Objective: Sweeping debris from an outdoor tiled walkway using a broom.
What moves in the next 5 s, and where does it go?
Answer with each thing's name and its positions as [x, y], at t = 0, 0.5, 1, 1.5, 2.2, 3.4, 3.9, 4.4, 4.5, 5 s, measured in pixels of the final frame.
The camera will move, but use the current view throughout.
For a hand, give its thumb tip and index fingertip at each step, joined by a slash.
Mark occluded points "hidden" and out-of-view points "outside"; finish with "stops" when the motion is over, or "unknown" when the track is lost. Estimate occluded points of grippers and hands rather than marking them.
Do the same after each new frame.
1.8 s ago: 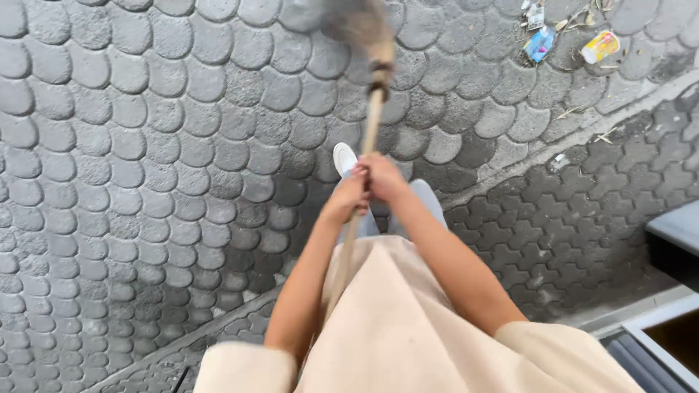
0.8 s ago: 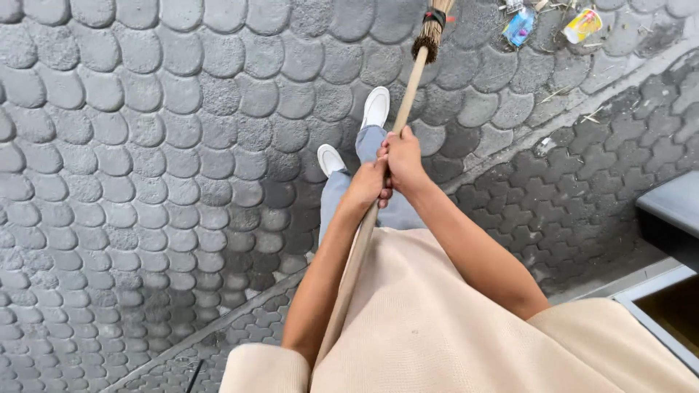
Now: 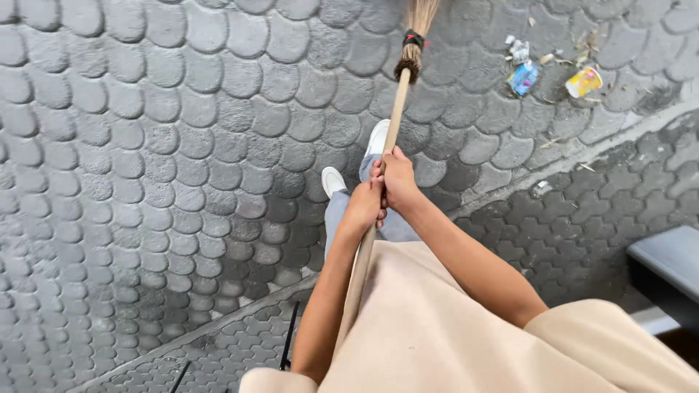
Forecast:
wooden-handled stick broom: [392, 136] [276, 140] [285, 100] [306, 94] [189, 72] outside outside outside outside outside
left hand: [379, 179]/[387, 195] [284, 182]/[297, 196] [276, 163]/[294, 177] [291, 133]/[301, 151] [185, 113]/[191, 122] [226, 26]/[239, 38] [207, 19]/[224, 38] outside outside outside
right hand: [384, 154]/[387, 143] [277, 164]/[275, 160] [284, 130]/[279, 132] [291, 115]/[293, 115] [198, 95]/[197, 89] [242, 3]/[242, 1] [209, 5]/[208, 1] outside outside outside

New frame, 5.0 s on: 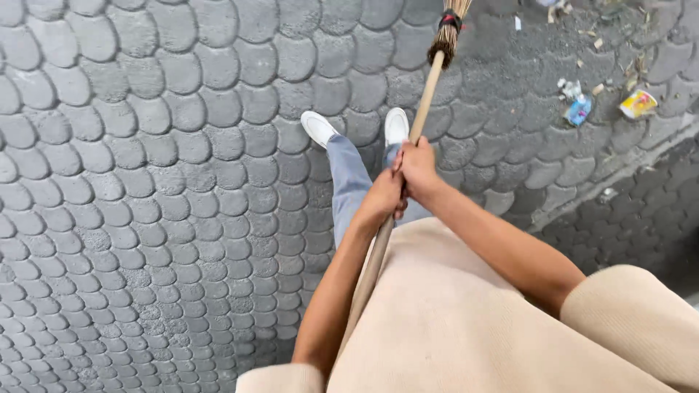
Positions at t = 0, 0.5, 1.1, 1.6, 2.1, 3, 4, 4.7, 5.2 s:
wooden-handled stick broom: [417, 127] [236, 119] [194, 91] [331, 77] [137, 63] outside outside outside outside
left hand: [397, 167]/[406, 180] [251, 167]/[258, 169] [193, 143]/[211, 152] [316, 124]/[327, 136] [144, 95]/[163, 108] [163, 9]/[175, 23] outside outside outside
right hand: [402, 140]/[402, 142] [242, 140]/[242, 137] [203, 116]/[205, 109] [327, 96]/[323, 103] [147, 79]/[148, 76] outside outside outside outside

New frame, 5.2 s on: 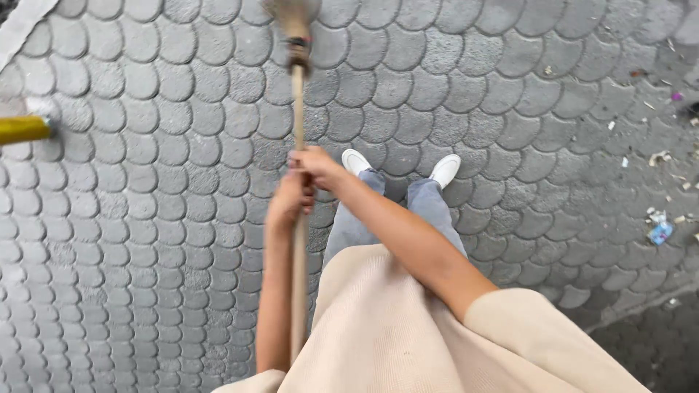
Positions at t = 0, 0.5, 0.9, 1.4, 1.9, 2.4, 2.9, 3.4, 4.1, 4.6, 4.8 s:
wooden-handled stick broom: [298, 138] [385, 99] [294, 40] outside outside outside outside outside outside outside outside
left hand: [301, 170]/[314, 180] [371, 148]/[376, 151] [296, 74]/[309, 86] outside/[371, 15] outside/[331, 12] outside outside outside outside outside outside
right hand: [296, 153]/[295, 155] [369, 117]/[368, 123] [291, 64]/[289, 69] outside outside outside outside outside outside outside outside

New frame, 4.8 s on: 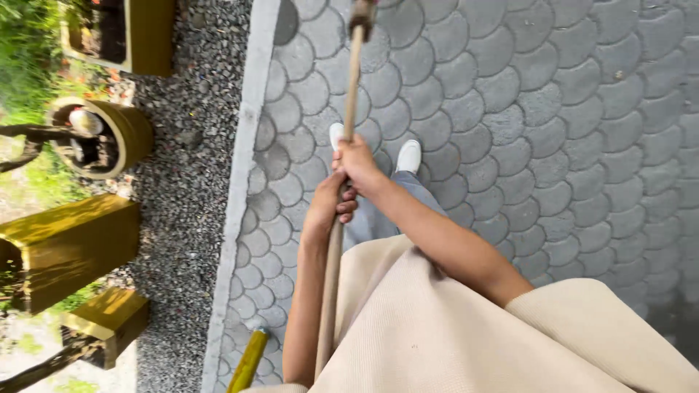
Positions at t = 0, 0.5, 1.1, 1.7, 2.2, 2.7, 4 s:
wooden-handled stick broom: [348, 127] [383, 102] outside outside outside outside outside
left hand: [341, 169]/[348, 175] [364, 133]/[367, 146] [271, 23]/[281, 39] outside outside outside outside
right hand: [337, 137]/[340, 140] [371, 117]/[368, 119] [263, 25]/[265, 31] outside outside outside outside

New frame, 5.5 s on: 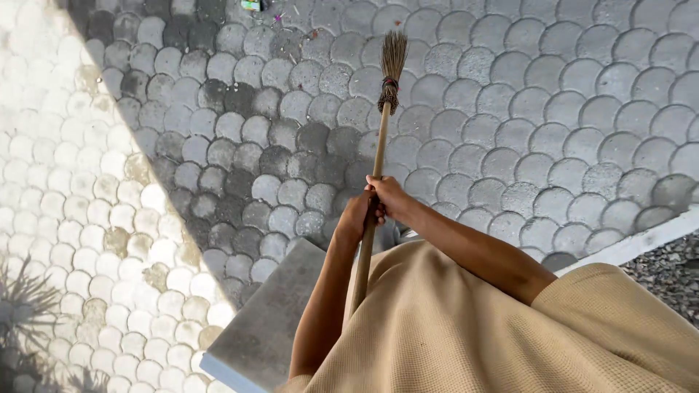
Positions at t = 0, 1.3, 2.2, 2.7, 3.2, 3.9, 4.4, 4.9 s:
wooden-handled stick broom: [378, 166] [306, 134] [510, 307] [406, 227] [524, 279] [554, 246] [411, 195] [514, 219]
left hand: [377, 190]/[382, 202] [302, 153]/[304, 170] [516, 317]/[499, 324] [409, 242]/[409, 253] [522, 302]/[520, 308] [557, 261]/[555, 268] [420, 212]/[422, 218] [516, 234]/[515, 246]
right hand: [371, 177]/[371, 189] [298, 138]/[300, 142] [505, 360]/[499, 358] [412, 277]/[409, 271] [521, 323]/[522, 310] [570, 322]/[562, 306] [445, 254]/[445, 240] [516, 280]/[519, 269]

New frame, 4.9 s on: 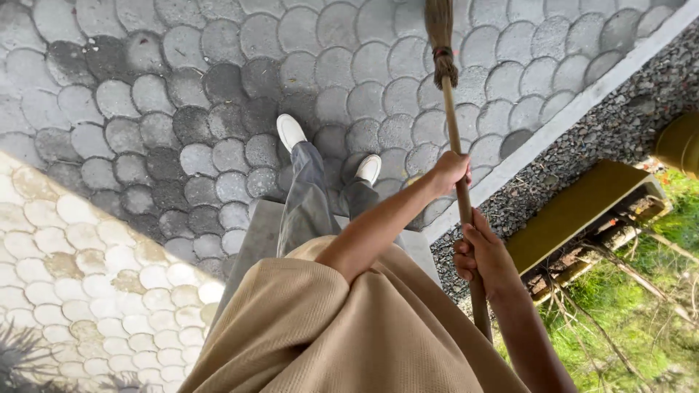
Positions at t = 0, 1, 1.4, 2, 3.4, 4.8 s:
wooden-handled stick broom: [454, 142] [294, 85] [315, 42] outside outside outside
left hand: [462, 151]/[464, 163] [325, 111]/[327, 116] [347, 72]/[345, 80] [269, 26]/[273, 38] outside outside
right hand: [463, 224]/[466, 205] [302, 152]/[314, 135] [316, 141]/[330, 116] [289, 52]/[293, 33] outside outside

